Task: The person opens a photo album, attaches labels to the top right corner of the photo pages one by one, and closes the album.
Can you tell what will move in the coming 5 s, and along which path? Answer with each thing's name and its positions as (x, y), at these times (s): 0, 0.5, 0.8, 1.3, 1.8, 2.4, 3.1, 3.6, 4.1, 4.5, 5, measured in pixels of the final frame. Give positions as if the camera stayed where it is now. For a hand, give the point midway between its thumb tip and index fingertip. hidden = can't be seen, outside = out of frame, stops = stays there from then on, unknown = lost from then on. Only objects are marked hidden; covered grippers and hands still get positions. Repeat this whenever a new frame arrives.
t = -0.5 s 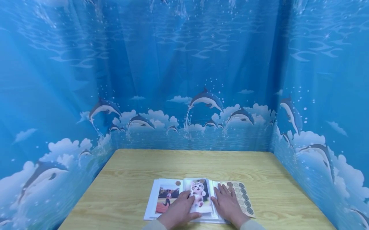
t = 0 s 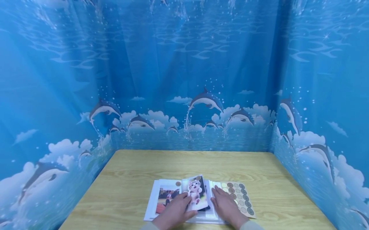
left hand: (195, 206) (190, 201) (184, 196) (171, 193) (159, 198) (153, 204) (150, 205) (161, 195) (178, 189) (190, 187) (207, 190)

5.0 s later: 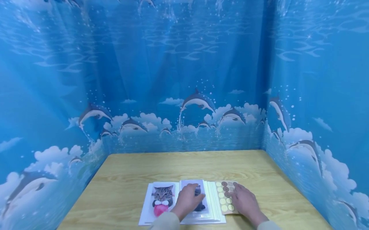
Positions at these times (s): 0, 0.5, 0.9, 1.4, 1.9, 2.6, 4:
sheet of round stickers: (229, 197) (229, 197) (229, 197) (229, 197) (232, 195) (231, 192) (223, 183)
left hand: (201, 191) (212, 192) (218, 194) (220, 197) (222, 199) (226, 195) (215, 180)
right hand: (233, 188) (240, 191) (242, 192) (241, 194) (241, 196) (238, 192) (232, 182)

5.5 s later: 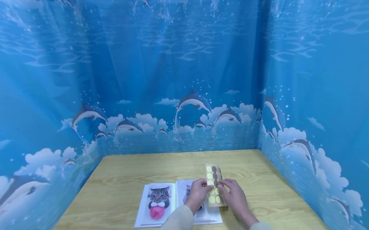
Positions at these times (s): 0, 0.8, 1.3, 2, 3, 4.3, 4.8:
sheet of round stickers: (214, 185) (215, 189) (215, 192) (215, 194) (213, 192) (217, 191) (220, 197)
round brown sticker: hidden hidden hidden hidden (216, 186) (220, 186) (226, 184)
left hand: (213, 185) (214, 186) (214, 186) (214, 188) (212, 187) (209, 189) (210, 193)
right hand: (218, 183) (215, 185) (215, 187) (216, 187) (215, 186) (222, 187) (228, 184)

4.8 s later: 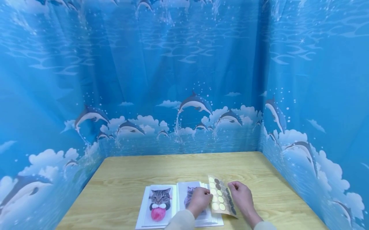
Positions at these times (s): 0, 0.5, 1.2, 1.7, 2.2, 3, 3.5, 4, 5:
round brown sticker: (227, 185) (224, 186) (216, 187) (207, 188) (200, 187) (190, 187) (183, 186) (178, 185) (173, 185)
left hand: (211, 195) (209, 194) (195, 195) (180, 199) (165, 202) (159, 211) stops
right hand: (229, 185) (226, 186) (217, 187) (210, 188) (202, 187) (191, 186) (184, 185) (178, 184) (174, 182)

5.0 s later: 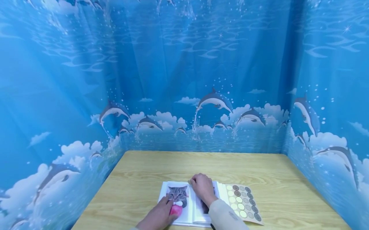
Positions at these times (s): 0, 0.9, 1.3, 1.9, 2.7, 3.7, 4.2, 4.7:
right hand: (190, 181) (186, 189) (183, 192) (182, 195) (183, 194) (182, 191) unknown

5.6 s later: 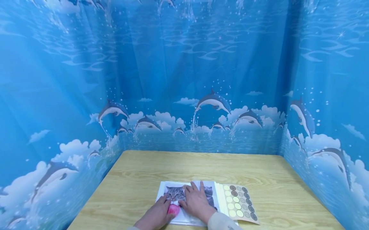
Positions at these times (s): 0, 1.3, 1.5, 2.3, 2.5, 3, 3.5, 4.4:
left hand: (173, 207) (173, 207) (173, 207) (173, 207) (173, 207) (172, 207) (173, 205) (182, 196)
right hand: (180, 195) (179, 192) (177, 193) (180, 194) (180, 195) (185, 197) (196, 193) (228, 190)

